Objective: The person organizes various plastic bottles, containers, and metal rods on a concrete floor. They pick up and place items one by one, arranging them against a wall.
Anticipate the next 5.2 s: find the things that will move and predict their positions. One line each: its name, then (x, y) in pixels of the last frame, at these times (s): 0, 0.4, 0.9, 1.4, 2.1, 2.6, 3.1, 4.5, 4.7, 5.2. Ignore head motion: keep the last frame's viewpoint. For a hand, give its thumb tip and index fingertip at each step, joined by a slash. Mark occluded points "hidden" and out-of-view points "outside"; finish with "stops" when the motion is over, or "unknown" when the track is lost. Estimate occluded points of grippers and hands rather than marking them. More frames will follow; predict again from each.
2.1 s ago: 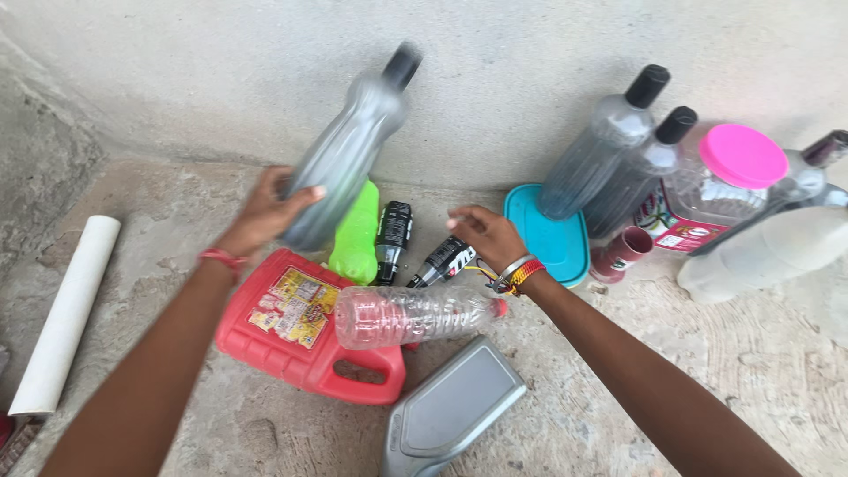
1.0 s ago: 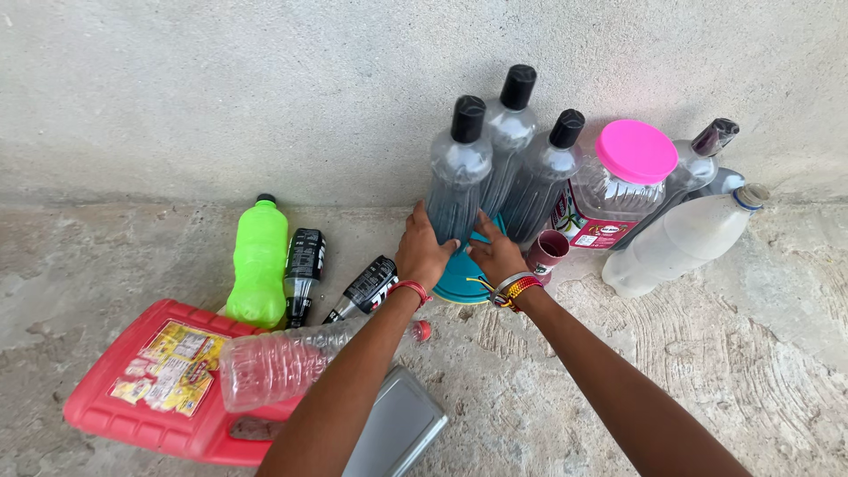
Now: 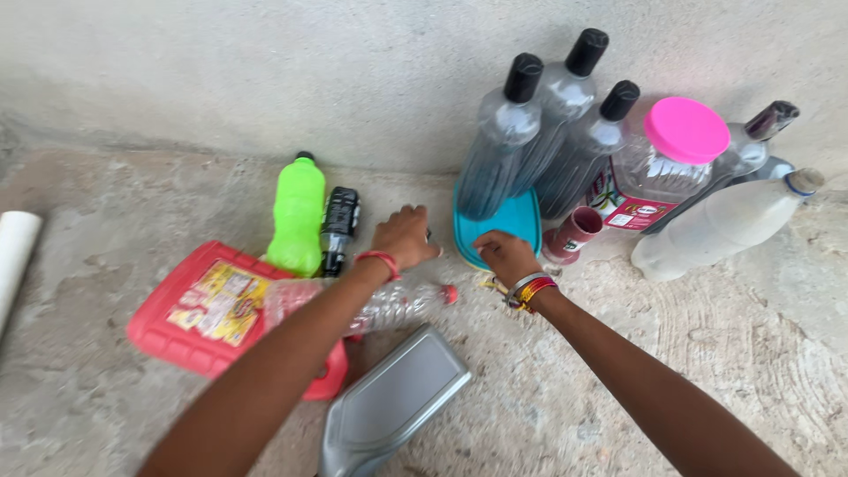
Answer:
clear bottle with red cap: (374, 305) (345, 329) (502, 240) (568, 184) (553, 171) stops
gray motor oil bottle: (388, 404) (388, 404) (388, 404) (388, 404) (388, 404) (381, 414) (383, 409) (488, 276) (501, 266) (503, 267)
left hand: (440, 257)/(421, 216) (390, 316)/(361, 264) (493, 267)/(474, 206) (471, 292)/(479, 250) (466, 311)/(470, 259) (409, 397)/(392, 322) (431, 356)/(394, 321) (434, 262)/(451, 267) (478, 324)/(463, 278) (474, 342)/(460, 299)
right hand: (482, 252)/(477, 246) (428, 289)/(442, 301) (475, 296)/(484, 244) (531, 228)/(564, 198) (523, 227)/(573, 197) (457, 325)/(455, 305) (437, 391)/(434, 323) (496, 323)/(489, 304) (482, 328)/(489, 305) (487, 293)/(519, 274)

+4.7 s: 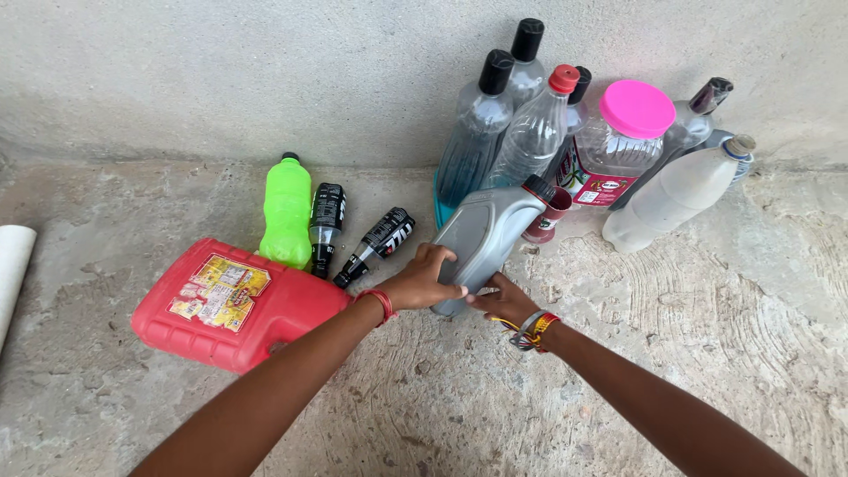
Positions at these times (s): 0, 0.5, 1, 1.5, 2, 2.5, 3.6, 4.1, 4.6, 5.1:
gray motor oil bottle: (486, 242) (488, 242) (489, 249) (540, 243) (586, 245) (580, 234) (561, 234) stops
left hand: (466, 295)/(450, 255) (464, 313)/(449, 275) (452, 287)/(440, 273) (485, 278)/(476, 268) (528, 298)/(520, 282) (504, 296)/(496, 264) (466, 290)/(465, 275) (462, 288)/(463, 275) (460, 291)/(460, 281) (459, 294)/(464, 276)
right hand: (471, 301)/(477, 281) (473, 266)/(504, 249) (492, 285)/(509, 233) (534, 280)/(562, 234) (576, 277)/(616, 235) (560, 262)/(610, 237) (533, 279)/(580, 256) (531, 277)/(579, 261) stops

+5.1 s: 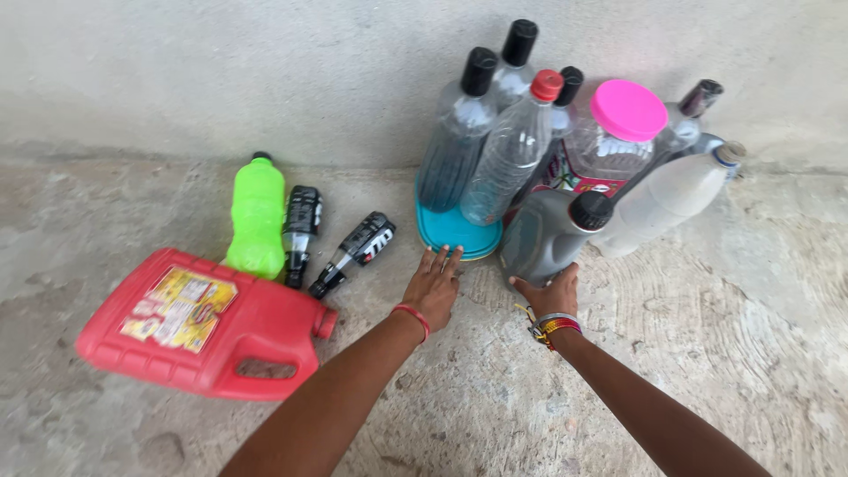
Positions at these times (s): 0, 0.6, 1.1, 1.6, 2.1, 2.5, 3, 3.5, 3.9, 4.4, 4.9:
red plastic jug with yellow label: (203, 327) (220, 317) (237, 317) (272, 305) (486, 351) (656, 340) (673, 275) (645, 230) (626, 223) (626, 220) (621, 231)
left hand: (441, 303)/(447, 284) (265, 323)/(254, 279) (164, 280)/(142, 285) (188, 237)/(200, 273) (412, 283)/(404, 296) (492, 352)/(489, 325) (481, 322)/(492, 302) (507, 328)/(517, 299) (509, 347)/(516, 303) (510, 344)/(517, 301) (381, 247)/(371, 227)
right hand: (512, 280)/(563, 267) (367, 303)/(376, 291) (339, 312)/(354, 327) (363, 327)/(382, 311) (584, 361)/(596, 330) (716, 350)/(739, 310) (728, 276)/(761, 264) (670, 225)/(706, 216) (647, 215)/(684, 212) (639, 227)/(662, 232) (621, 216)/(636, 201)

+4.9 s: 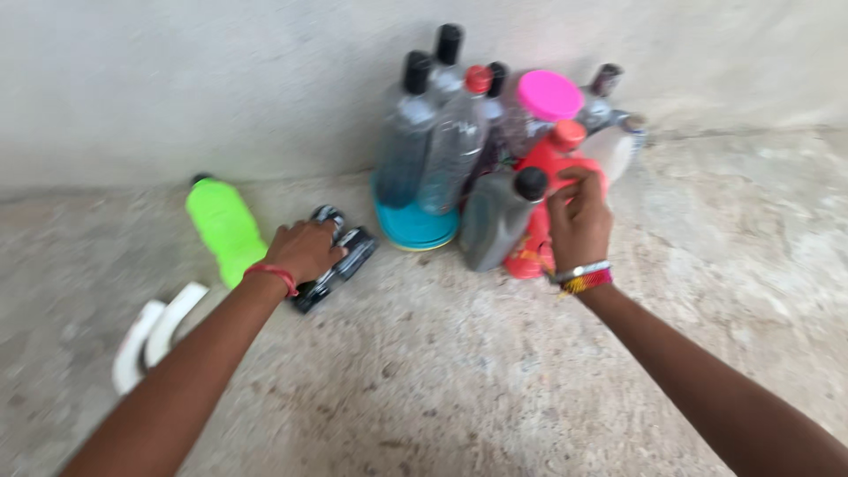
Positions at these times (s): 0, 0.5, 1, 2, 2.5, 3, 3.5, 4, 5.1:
small black Fizz bottle: (325, 223) (314, 247) (366, 263) (424, 261) (439, 261) (421, 268) stops
small black Fizz bottle: (338, 266) (338, 266) (391, 286) (462, 253) (461, 259) (440, 263) (411, 273) (357, 293) (357, 293)
bright green bottle: (225, 229) (225, 229) (225, 229) (225, 229) (225, 229) (225, 229) (219, 240) (260, 260) (412, 203)
left hand: (343, 258)/(330, 240) (314, 321)/(305, 295) (367, 299)/(358, 269) (429, 256)/(422, 232) (427, 257)/(436, 220) (364, 265)/(372, 236) (252, 301)/(249, 260) (277, 287)/(219, 288) (311, 279)/(279, 240)
right hand: (553, 195)/(562, 180) (410, 307)/(404, 277) (392, 319)/(389, 266) (470, 247)/(480, 225) (475, 245)/(475, 220) (463, 237)/(465, 207) (411, 257)/(406, 232) (413, 268)/(406, 246) (418, 174)/(444, 144)

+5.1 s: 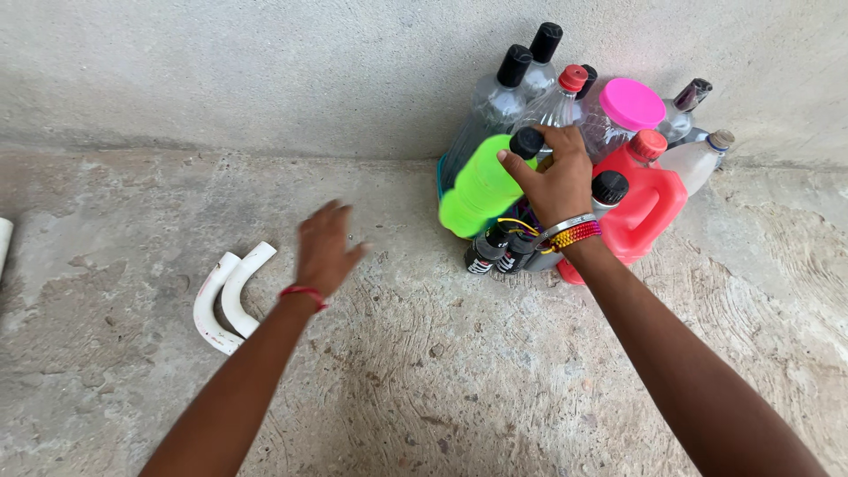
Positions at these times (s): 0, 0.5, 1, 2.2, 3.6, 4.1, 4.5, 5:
small black Fizz bottle: (485, 250) (485, 250) (485, 250) (490, 274) (469, 235) stops
small black Fizz bottle: (517, 252) (517, 252) (517, 252) (520, 249) (519, 233) stops
pair of curved white pipes: (223, 299) (241, 296) (224, 299) (224, 299) (213, 302) (318, 264) (462, 308) (499, 316)
left hand: (371, 245)/(346, 204) (243, 299)/(209, 274) (374, 279)/(391, 244) (487, 289)/(489, 258) (297, 268)/(269, 230) (321, 286)/(296, 252) (445, 323)/(452, 286) (493, 335)/(518, 298)
right hand: (503, 155)/(531, 130) (515, 153)/(544, 119) (532, 180)/(561, 162) (528, 240)/(528, 223) (397, 228)/(389, 200) (386, 253)/(383, 223) (473, 343)/(470, 290) (502, 350)/(509, 315)

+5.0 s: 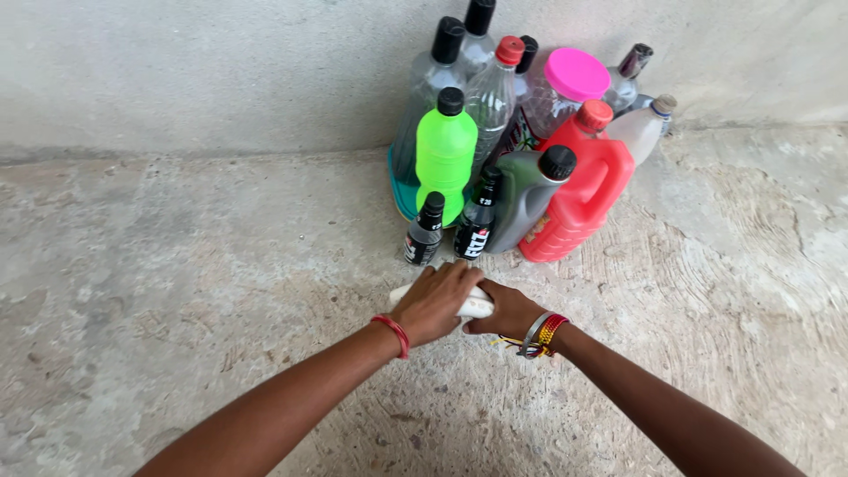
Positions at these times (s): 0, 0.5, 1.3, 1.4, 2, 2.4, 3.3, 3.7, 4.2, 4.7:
pair of curved white pipes: (457, 301) (307, 232) (355, 158) (364, 163) (370, 170) (375, 173) (369, 181) stops
left hand: (456, 320)/(477, 280) (318, 265)/(291, 249) (377, 181)/(340, 165) (385, 189)/(348, 172) (393, 203)/(350, 167) (394, 189)/(356, 171) (265, 244)/(210, 224) (6, 391)/outside outside outside
right hand: (466, 333)/(472, 298) (399, 282)/(415, 234) (424, 304)/(426, 273) (424, 302)/(426, 272) (424, 302)/(426, 272) (427, 304)/(427, 273) (322, 306)/(311, 277) (199, 350)/(182, 323) (197, 357)/(180, 328) (204, 351)/(187, 322)

